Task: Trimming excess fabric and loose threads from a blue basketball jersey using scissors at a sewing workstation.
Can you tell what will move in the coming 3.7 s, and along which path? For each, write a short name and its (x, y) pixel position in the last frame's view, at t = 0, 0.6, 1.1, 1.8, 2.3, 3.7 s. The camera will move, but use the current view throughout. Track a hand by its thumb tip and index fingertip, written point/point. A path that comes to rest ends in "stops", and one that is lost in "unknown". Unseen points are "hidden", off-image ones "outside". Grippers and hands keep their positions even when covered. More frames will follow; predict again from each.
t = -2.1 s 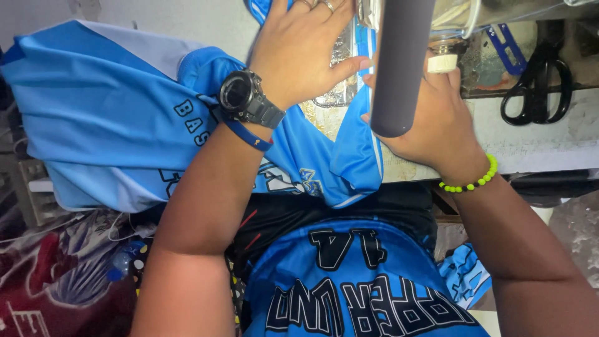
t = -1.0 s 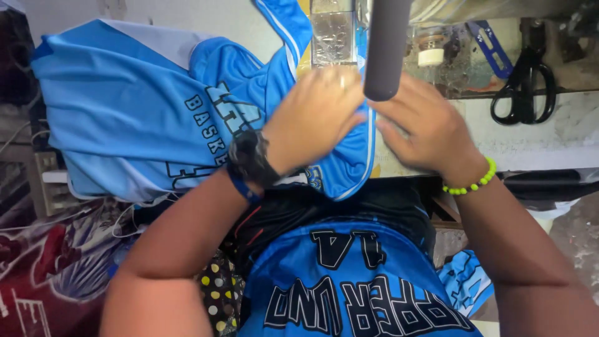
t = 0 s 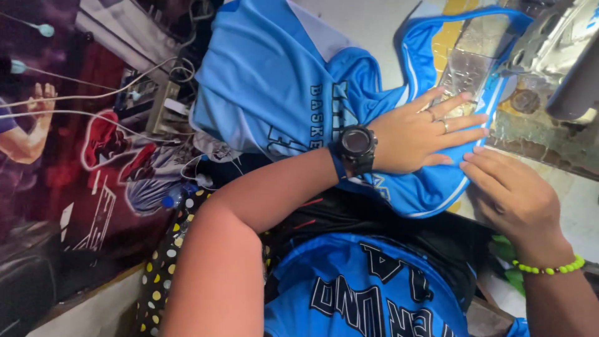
light blue basketball jersey: (314, 103) (330, 102) (345, 84) (351, 78) (353, 90) (348, 100)
left hand: (454, 163)/(481, 129) (448, 164)/(471, 134) (459, 130)/(487, 100) (467, 144)/(489, 127) (441, 201)/(447, 182) (470, 154)/(484, 110)
right hand: (476, 179)/(466, 164) (474, 182)/(471, 171) (491, 150)/(486, 139) (500, 124)/(499, 108) (491, 139)/(489, 132) (480, 193)/(474, 183)

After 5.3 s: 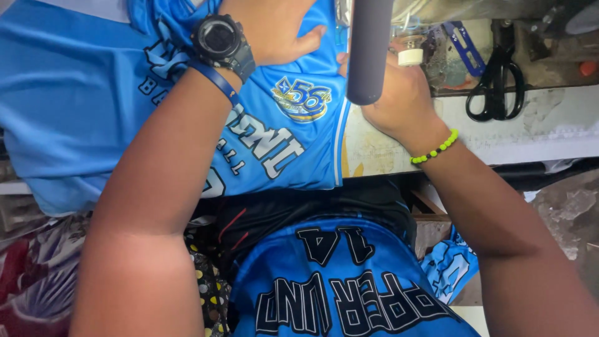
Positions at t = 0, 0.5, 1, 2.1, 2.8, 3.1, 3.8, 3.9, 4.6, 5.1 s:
light blue basketball jersey: (187, 98) (232, 151) (232, 151) (176, 148) (176, 150) (175, 150) (179, 146) stops
blue thread snips: (464, 48) (464, 48) (464, 48) (322, 147) (280, 171) (278, 170) (279, 170) (281, 170) (281, 172) (280, 174)
right hand: (352, 76)/(340, 65) outside (535, 155)/(530, 152) (322, 158)/(324, 136) (284, 176)/(279, 158) stops

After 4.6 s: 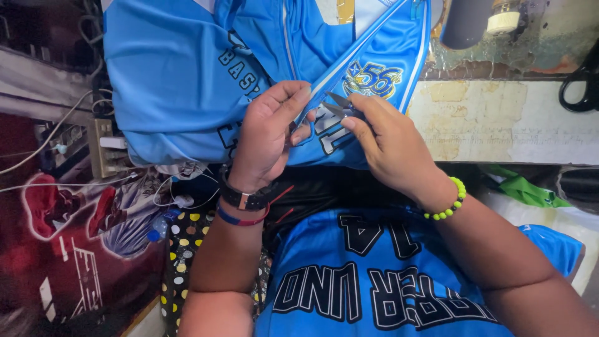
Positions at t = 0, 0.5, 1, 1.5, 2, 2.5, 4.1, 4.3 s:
blue thread snips: (346, 110) (345, 111) (358, 102) (373, 114) (367, 130) (408, 110) (522, 31) (516, 31)
left hand: (307, 88)/(314, 90) (309, 89)/(315, 92) (311, 93)/(315, 93) (341, 141)/(347, 133) (332, 150)/(349, 133) (333, 139)/(339, 116) unknown
right hand: (346, 119)/(341, 101) (345, 119)/(341, 102) (357, 114)/(349, 102) (374, 126)/(375, 103) (372, 142)/(375, 122) (392, 127)/(394, 110) (498, 54)/(533, 17) (511, 50)/(545, 6)

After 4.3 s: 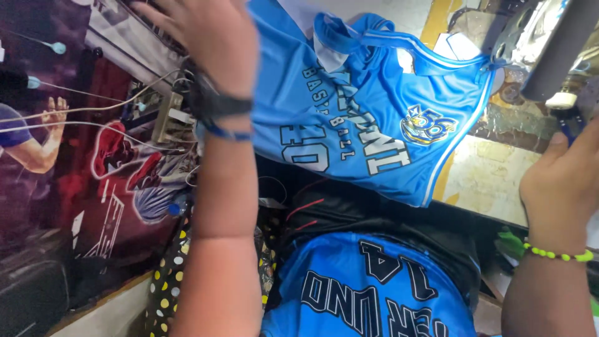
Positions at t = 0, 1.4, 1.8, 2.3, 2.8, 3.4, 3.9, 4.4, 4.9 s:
light blue basketball jersey: (332, 108) (319, 111) (318, 111) (313, 99) (316, 97) (324, 82) (334, 73) (329, 79) (329, 68)
blue thread snips: (570, 124) (574, 137) stops
left hand: outside (462, 146)/(481, 103) (461, 145)/(476, 100) (451, 159)/(474, 112) (446, 159)/(461, 119) (455, 107)/(477, 66) (476, 96)/(486, 93) (452, 154)/(475, 116) (458, 118)/(475, 88)
right hand: (561, 139)/outside (453, 195)/(439, 171) (463, 193)/(465, 174) (475, 204)/(460, 187) (469, 196)/(465, 188) (476, 141)/(470, 132) (469, 148)/(466, 138) (487, 188)/(477, 174) (485, 146)/(480, 135)

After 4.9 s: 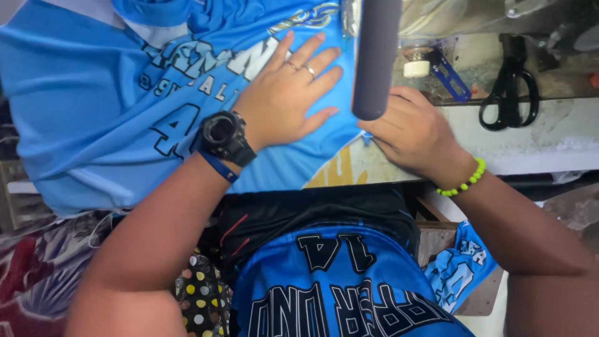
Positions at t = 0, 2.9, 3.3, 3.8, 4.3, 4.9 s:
light blue basketball jersey: (178, 98) (136, 113) (124, 134) (132, 149) (133, 146) (147, 170)
large black scissors: (511, 82) (511, 82) (497, 76) (380, 207) (269, 159) (374, 198)
left hand: (334, 105)/(338, 69) outside (151, 49)/(126, 23) (226, 101)/(193, 70) (227, 109)/(194, 80) (163, 101)/(156, 89)
right hand: (368, 126)/(359, 119) (473, 112)/(482, 92) (494, 85)/(511, 81) (399, 231)/(387, 227) (285, 187)/(292, 197) (372, 242)/(390, 241)

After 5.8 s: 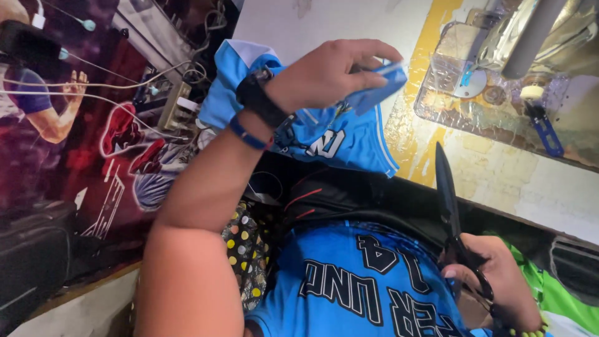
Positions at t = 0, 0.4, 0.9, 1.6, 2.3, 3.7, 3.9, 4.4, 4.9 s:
light blue basketball jersey: (304, 117) (293, 106) (306, 101) (309, 101) (326, 118) (311, 125) stops
large black scissors: (454, 229) (450, 220) (425, 219) (516, 223) (560, 256) (456, 167) (461, 165) (466, 169) (474, 163)
left hand: (376, 81)/(390, 57) (355, 93)/(339, 99) (374, 143)/(389, 124) (404, 170)/(423, 149) (318, 105)/(327, 90) (390, 86)/(391, 80) (392, 97)/(394, 84) (390, 88)/(390, 86) (390, 91)/(388, 93)
right hand: (441, 276)/(451, 271) (439, 268)/(450, 267) (428, 269)/(442, 259) (437, 249)/(456, 249) (558, 231)/(563, 247) (456, 204)/(497, 210) (463, 201)/(504, 207) (472, 205)/(516, 212) (482, 197)/(516, 196)

